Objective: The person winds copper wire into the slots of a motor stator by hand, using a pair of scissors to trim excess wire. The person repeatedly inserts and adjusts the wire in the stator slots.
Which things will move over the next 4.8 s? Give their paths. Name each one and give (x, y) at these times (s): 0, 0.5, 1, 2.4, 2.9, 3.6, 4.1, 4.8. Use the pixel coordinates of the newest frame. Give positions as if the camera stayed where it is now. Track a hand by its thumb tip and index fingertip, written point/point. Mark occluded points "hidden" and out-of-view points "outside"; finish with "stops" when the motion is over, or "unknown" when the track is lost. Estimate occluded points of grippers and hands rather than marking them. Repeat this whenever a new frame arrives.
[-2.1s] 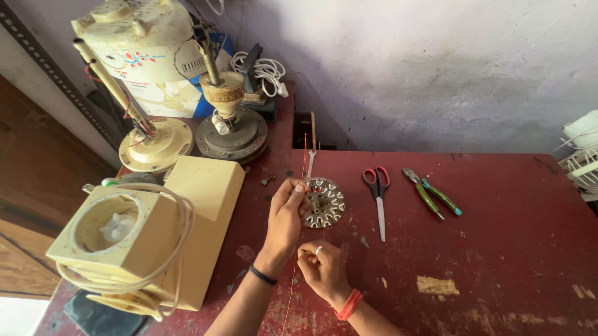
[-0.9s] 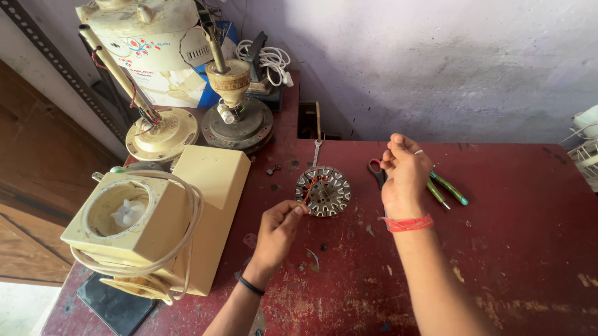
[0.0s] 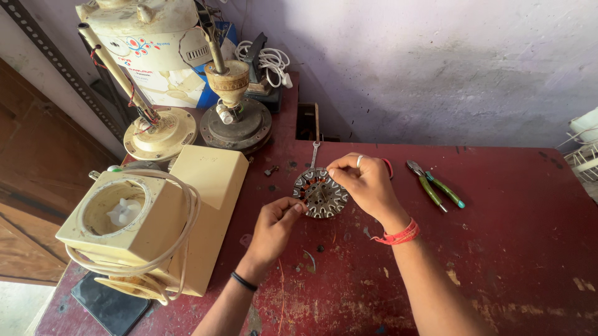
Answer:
thin copper wire: (311, 191) (280, 195) (302, 181) (306, 187) (308, 185) (318, 188) stops
left hand: (300, 206)/(307, 211) (273, 199)/(283, 203) (296, 182)/(306, 185) (308, 171)/(313, 175) (308, 172)/(314, 177) (316, 192)/(319, 192) (315, 189)/(321, 190) (318, 192)/(319, 194)
right hand: (333, 172)/(330, 172) (378, 152)/(375, 152) (309, 185)/(305, 189) (304, 195)/(300, 198) (306, 191)/(302, 192) (331, 190)/(320, 180) (321, 197)/(320, 184) (327, 195)/(325, 181)

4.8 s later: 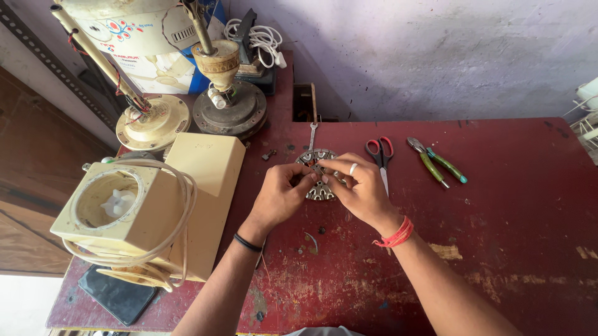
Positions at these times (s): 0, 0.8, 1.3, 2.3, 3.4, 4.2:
thin copper wire: (316, 170) (313, 177) (313, 177) stops
left hand: (315, 176)/(316, 177) (312, 180)/(312, 180) (309, 181)/(311, 179) (309, 186)/(311, 184) (307, 192)/(309, 188) (306, 192)/(311, 187)
right hand: (324, 178)/(321, 164) (325, 181)/(316, 174) (318, 185)/(319, 179) (321, 184)/(318, 179) (323, 191)/(319, 186) (326, 186)/(323, 180)

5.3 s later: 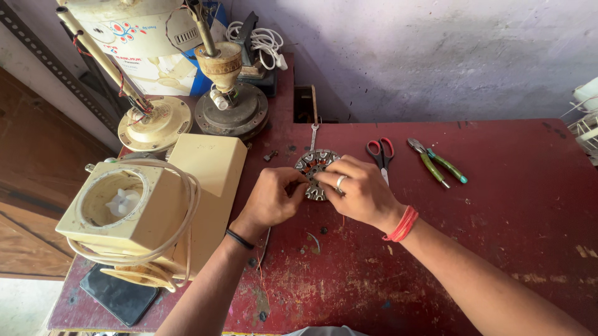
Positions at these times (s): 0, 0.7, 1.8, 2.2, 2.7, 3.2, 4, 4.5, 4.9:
red and black handled scissors: (383, 166) (383, 166) (383, 166) (383, 166) (383, 166) (384, 167) (381, 206) (398, 193) (371, 198)
thin copper wire: (311, 179) (315, 185) (315, 186) (313, 183) (323, 192) (307, 177) (303, 179) (301, 172) (304, 164)
left hand: (304, 186)/(304, 184) (308, 192)/(310, 188) (306, 192)/(308, 191) (306, 189)/(308, 186) (313, 201)/(317, 196) (297, 177)/(309, 181) (301, 176)/(306, 179) (293, 172)/(303, 171) (297, 160)/(306, 163)
right hand: (322, 185)/(319, 177) (319, 184)/(318, 192) (321, 185)/(322, 192) (322, 188)/(319, 182) (325, 187)/(334, 196) (377, 184)/(388, 178) (404, 215)/(391, 200) (405, 214)/(403, 195) (363, 226)/(364, 205)

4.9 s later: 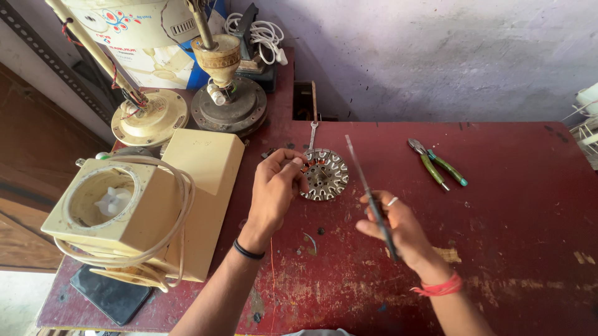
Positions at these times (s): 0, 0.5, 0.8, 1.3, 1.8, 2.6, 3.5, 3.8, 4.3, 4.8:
red and black handled scissors: (371, 201) (331, 191) (333, 189) (339, 189) (415, 189) (401, 201) stops
thin copper wire: (303, 163) (311, 168) (317, 169) (322, 172) (313, 169) (314, 205) (247, 216) (297, 170) (326, 130) (301, 131)
left hand: (297, 160)/(306, 163) (314, 164)/(317, 175) (320, 167)/(322, 178) (320, 171)/(324, 177) (311, 171)/(317, 166) (252, 188)/(263, 171) (240, 216)/(227, 193) (296, 170)/(297, 159) (299, 129)/(303, 120) (296, 124)/(294, 118)
right hand: (362, 228)/(363, 206) (319, 220)/(330, 192) (324, 213)/(335, 191) (334, 208)/(343, 194) (402, 207)/(421, 202) (317, 221)/(311, 203) (248, 210)/(248, 213) (303, 168)/(304, 171) (328, 130)/(330, 128) (304, 133)/(300, 128)

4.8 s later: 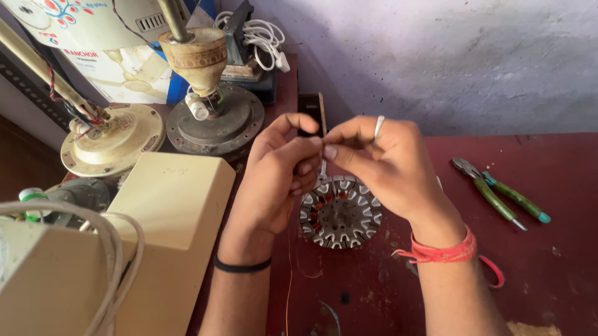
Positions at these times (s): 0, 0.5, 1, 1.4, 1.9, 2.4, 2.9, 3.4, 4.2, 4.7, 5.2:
thin copper wire: (323, 146) (331, 136) (337, 138) (347, 134) (346, 151) (344, 157) (345, 139) (344, 135) (353, 136) (357, 140) (360, 140)
left hand: (315, 135)/(311, 125) (324, 133)/(328, 136) (328, 137)/(332, 145) (342, 131)/(346, 140) (342, 153)/(346, 157) (340, 160)/(343, 161) (335, 138)/(341, 144) (333, 136)/(340, 139) (346, 143)/(350, 142) (349, 143)/(354, 140) (355, 145)/(357, 141)
right hand: (328, 150)/(322, 142) (341, 134)/(336, 112) (351, 147)/(334, 128) (360, 142)/(347, 125) (353, 157)/(351, 142) (348, 156)/(356, 153) (359, 149)/(354, 125) (352, 145)/(353, 123) (363, 137)/(363, 124) (361, 138)/(365, 130) (363, 137)/(369, 129)

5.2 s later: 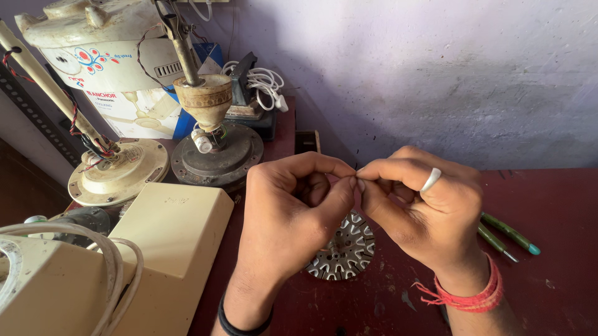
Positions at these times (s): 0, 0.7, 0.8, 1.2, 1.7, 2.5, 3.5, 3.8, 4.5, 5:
thin copper wire: (356, 178) (394, 248) (397, 237) (324, 206) (340, 234) (350, 241) (354, 287) (351, 299) (357, 208) (366, 198)
left hand: (351, 183)/(353, 179) (275, 157)/(272, 185) (298, 167)/(285, 190) (334, 223)/(335, 202) (342, 224)/(347, 208) (336, 221)/(336, 206) (342, 224)/(338, 208) stops
right hand: (359, 175)/(365, 168) (394, 231)/(386, 223) (404, 234)/(387, 224) (400, 287)/(362, 249) (341, 241)/(354, 239) (350, 237)/(358, 239) (348, 194)/(349, 191) (353, 198)/(354, 193) (361, 197)/(359, 194) (377, 193)/(381, 189)

